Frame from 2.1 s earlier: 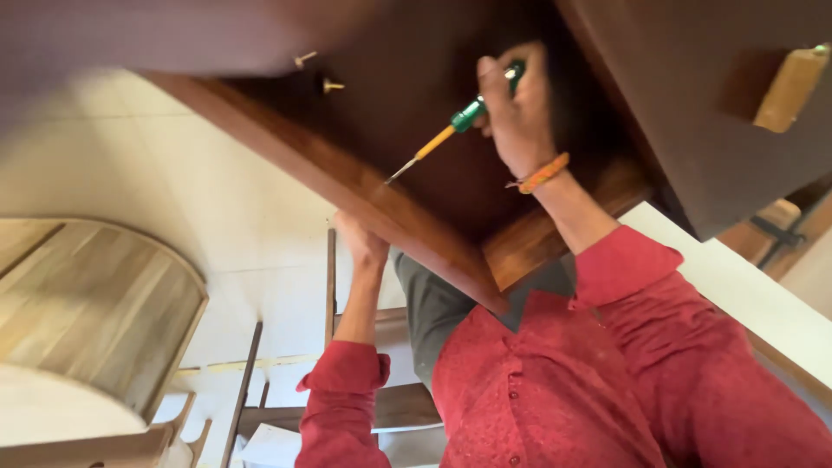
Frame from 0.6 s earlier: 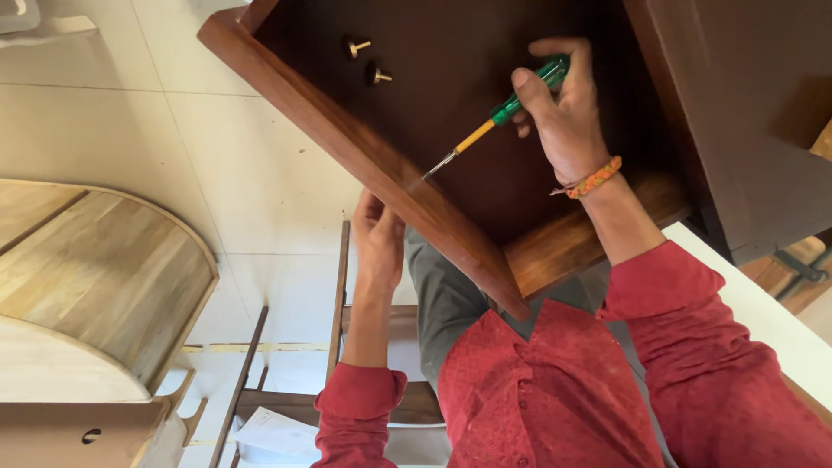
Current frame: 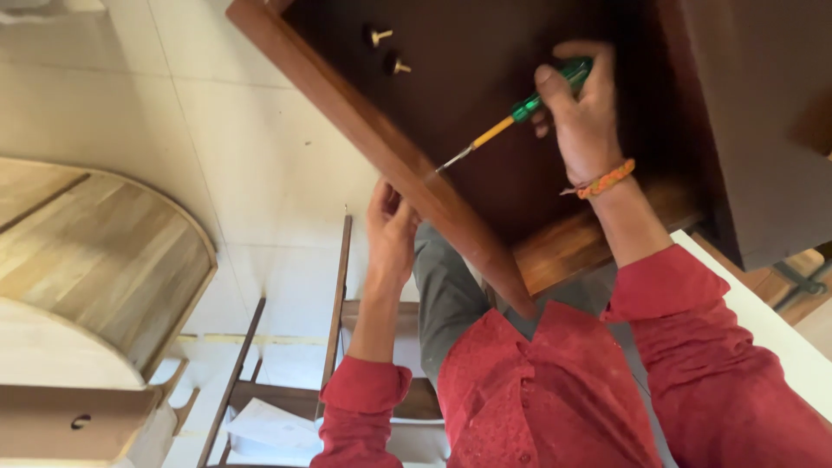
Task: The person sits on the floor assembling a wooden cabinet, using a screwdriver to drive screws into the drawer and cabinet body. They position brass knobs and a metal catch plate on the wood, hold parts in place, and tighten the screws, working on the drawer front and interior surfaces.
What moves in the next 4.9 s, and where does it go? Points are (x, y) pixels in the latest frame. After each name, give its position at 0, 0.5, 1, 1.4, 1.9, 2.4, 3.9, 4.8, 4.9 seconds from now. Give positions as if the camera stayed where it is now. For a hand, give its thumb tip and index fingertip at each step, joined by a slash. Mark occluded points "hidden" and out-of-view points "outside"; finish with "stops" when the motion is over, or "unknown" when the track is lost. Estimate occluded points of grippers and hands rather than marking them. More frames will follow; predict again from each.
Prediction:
green and yellow screwdriver: (517, 114) (524, 110) (526, 105) (526, 113) (521, 116) (528, 116) (516, 118) (455, 158) (455, 158)
brass drawer knob: hidden hidden hidden hidden hidden hidden (422, 206) (460, 371) (463, 396)
left hand: (414, 191)/(412, 173) (416, 185)/(413, 171) (413, 178)/(414, 157) (418, 182)/(415, 171) (400, 181)/(415, 190) (422, 189)/(415, 169) (420, 213)/(423, 188) (478, 375)/(447, 341) (486, 399)/(447, 381)
right hand: (541, 69)/(559, 53) (550, 69)/(569, 48) (547, 61)/(568, 43) (551, 72)/(570, 53) (547, 73)/(566, 53) (554, 74)/(574, 51) (512, 92)/(538, 41) (564, 120)/(560, 103) (562, 111)/(560, 99)

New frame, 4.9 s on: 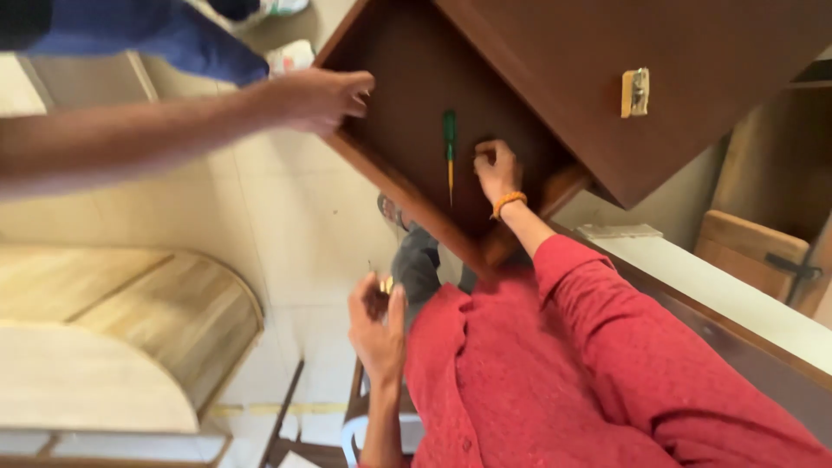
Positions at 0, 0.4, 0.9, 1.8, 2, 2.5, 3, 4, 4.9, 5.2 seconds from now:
brass drawer knob: (382, 287) (413, 275) (391, 281) (409, 366) (409, 364) (412, 358) (370, 383) (344, 235) (359, 170) (356, 173)
left hand: (397, 291)/(374, 276) (448, 272)/(402, 259) (405, 290)/(386, 267) (415, 369)/(405, 345) (415, 368)/(402, 345) (418, 364)/(409, 342) (369, 392)/(365, 363) (338, 239)/(339, 226) (350, 167)/(357, 171) (349, 171)/(357, 171)
right hand: (482, 157)/(481, 150) (485, 170)/(486, 161) (538, 187)/(538, 180) (588, 182)/(594, 171) (579, 186)/(589, 179) (591, 197)/(595, 184) (484, 353)/(476, 336) (423, 148)/(420, 141) (389, 123)/(377, 111) (404, 112)/(395, 92)

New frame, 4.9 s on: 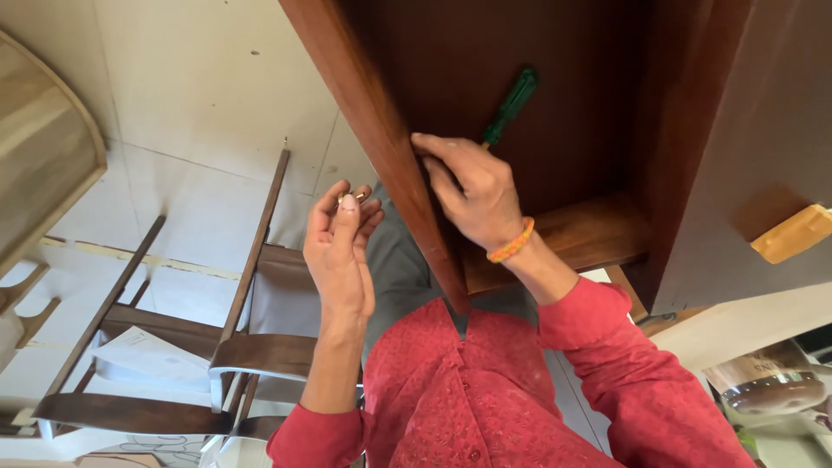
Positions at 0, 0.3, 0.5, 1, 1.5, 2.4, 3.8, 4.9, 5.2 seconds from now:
green and yellow screwdriver: (494, 131) (494, 131) (500, 128) (569, 144) (529, 124) (509, 126) (580, 132) (573, 128) (529, 129)
brass drawer knob: (354, 198) (346, 194) (355, 187) (377, 162) (356, 159) hidden (394, 150) (380, 143) (379, 148)
left hand: (347, 202)/(344, 184) (340, 198)/(343, 179) (350, 193)/(351, 173) (373, 170)/(382, 146) (350, 163)/(356, 143) (359, 152)/(363, 136) (374, 149)/(403, 132) (380, 154)/(379, 126) (375, 157)/(381, 134)
right hand: (432, 162)/(423, 141) (459, 149)/(459, 114) (491, 131)/(541, 84) (573, 138)/(599, 108) (549, 116)/(596, 93) (532, 117)/(573, 94) (617, 141)/(647, 110) (616, 141)/(636, 115) (589, 111)/(604, 92)

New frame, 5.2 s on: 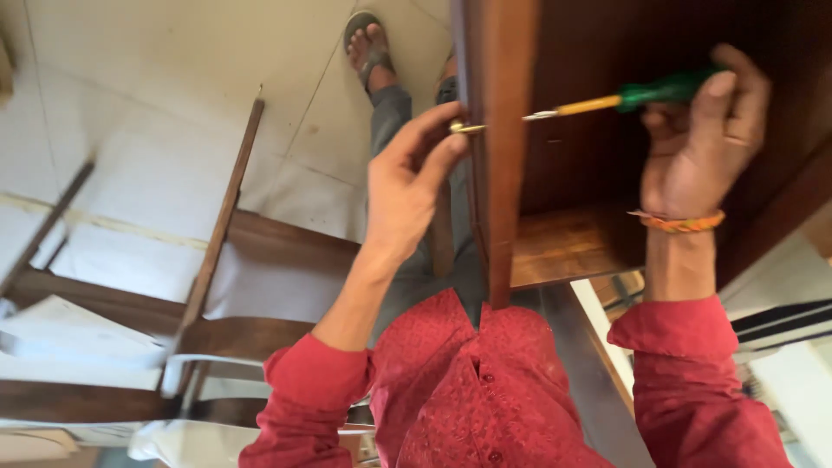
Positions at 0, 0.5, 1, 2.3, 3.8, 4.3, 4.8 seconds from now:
green and yellow screwdriver: (624, 99) (629, 107) (623, 96) (623, 87) (621, 93) (615, 99) (605, 104)
small metal screw: hidden (512, 118) (509, 121) (513, 123) (512, 125) (504, 126) (492, 127)
left hand: (457, 140)/(458, 108) (454, 138)/(450, 112) (472, 137)/(460, 125) (477, 143)/(468, 131) (468, 142)/(468, 121) stops
right hand: (731, 82)/(733, 56) (732, 74)/(715, 44) (714, 72)/(697, 47) (706, 65)/(703, 33) (731, 71)/(714, 46) (713, 76)/(704, 49) (683, 76)/(663, 73)

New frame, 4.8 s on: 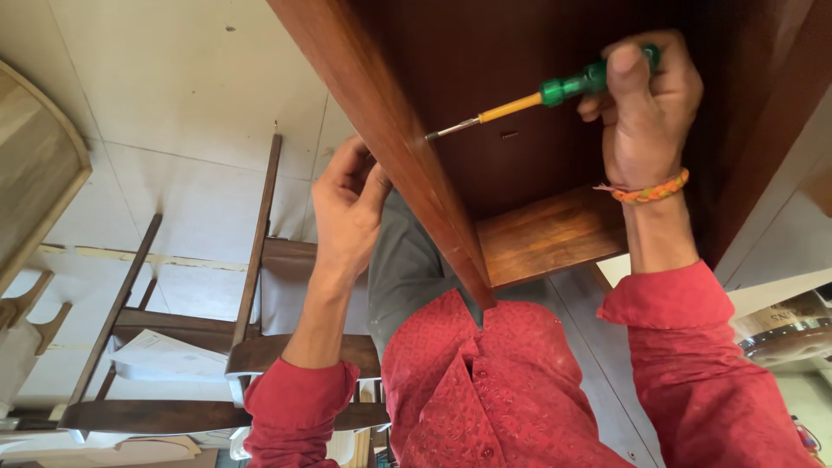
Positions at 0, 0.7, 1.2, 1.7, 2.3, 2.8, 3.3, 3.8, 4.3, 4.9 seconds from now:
green and yellow screwdriver: (549, 95) (561, 76) (597, 80) (604, 93) (547, 102) (548, 99) (545, 97) (550, 100) (541, 108) (554, 110)
brass drawer knob: hidden (395, 146) (404, 149) (367, 162) (385, 164) hidden hidden hidden hidden hidden
left hand: (388, 159)/(391, 138) (387, 150)/(395, 123) (392, 154)/(402, 124) (367, 169)/(378, 131) (387, 178)/(389, 142) (381, 160)/(401, 169) (362, 148)/(392, 153) (395, 164)/(398, 143) (393, 164)/(405, 157) (398, 197)/(405, 151)
right hand: (625, 52)/(615, 49) (652, 50)/(651, 23) (663, 68)/(663, 48) (674, 65)/(668, 68) (614, 47)/(617, 64) (617, 45)/(616, 64) (615, 41)/(616, 62) (619, 43)/(620, 69) (523, 125)/(553, 76) (531, 128)/(572, 104)

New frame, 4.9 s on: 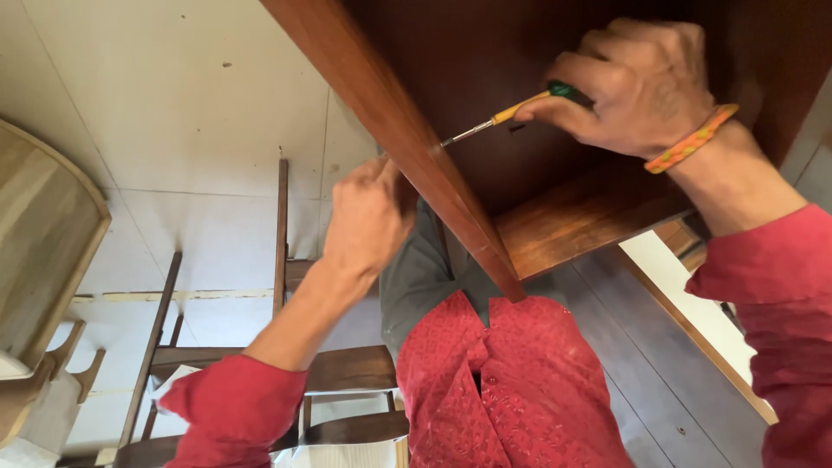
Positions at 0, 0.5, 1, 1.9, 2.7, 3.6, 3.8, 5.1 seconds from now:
green and yellow screwdriver: (553, 94) (552, 91) (555, 93) (555, 83) (546, 79) (547, 77) (548, 78) (528, 109)
left hand: (405, 205)/(406, 158) (405, 162)/(425, 170) (404, 168)/(421, 181) (400, 165)/(416, 168) (402, 158)/(419, 171) (404, 155)/(416, 164) (405, 158)/(417, 158) (369, 139)/(385, 127)
right hand: (530, 116)/(572, 84) (534, 120)/(555, 79) (516, 125)/(565, 79) (536, 116)/(573, 67) (517, 116)/(576, 75) (521, 106)/(570, 73) (513, 112)/(564, 78) (487, 101)/(519, 93)

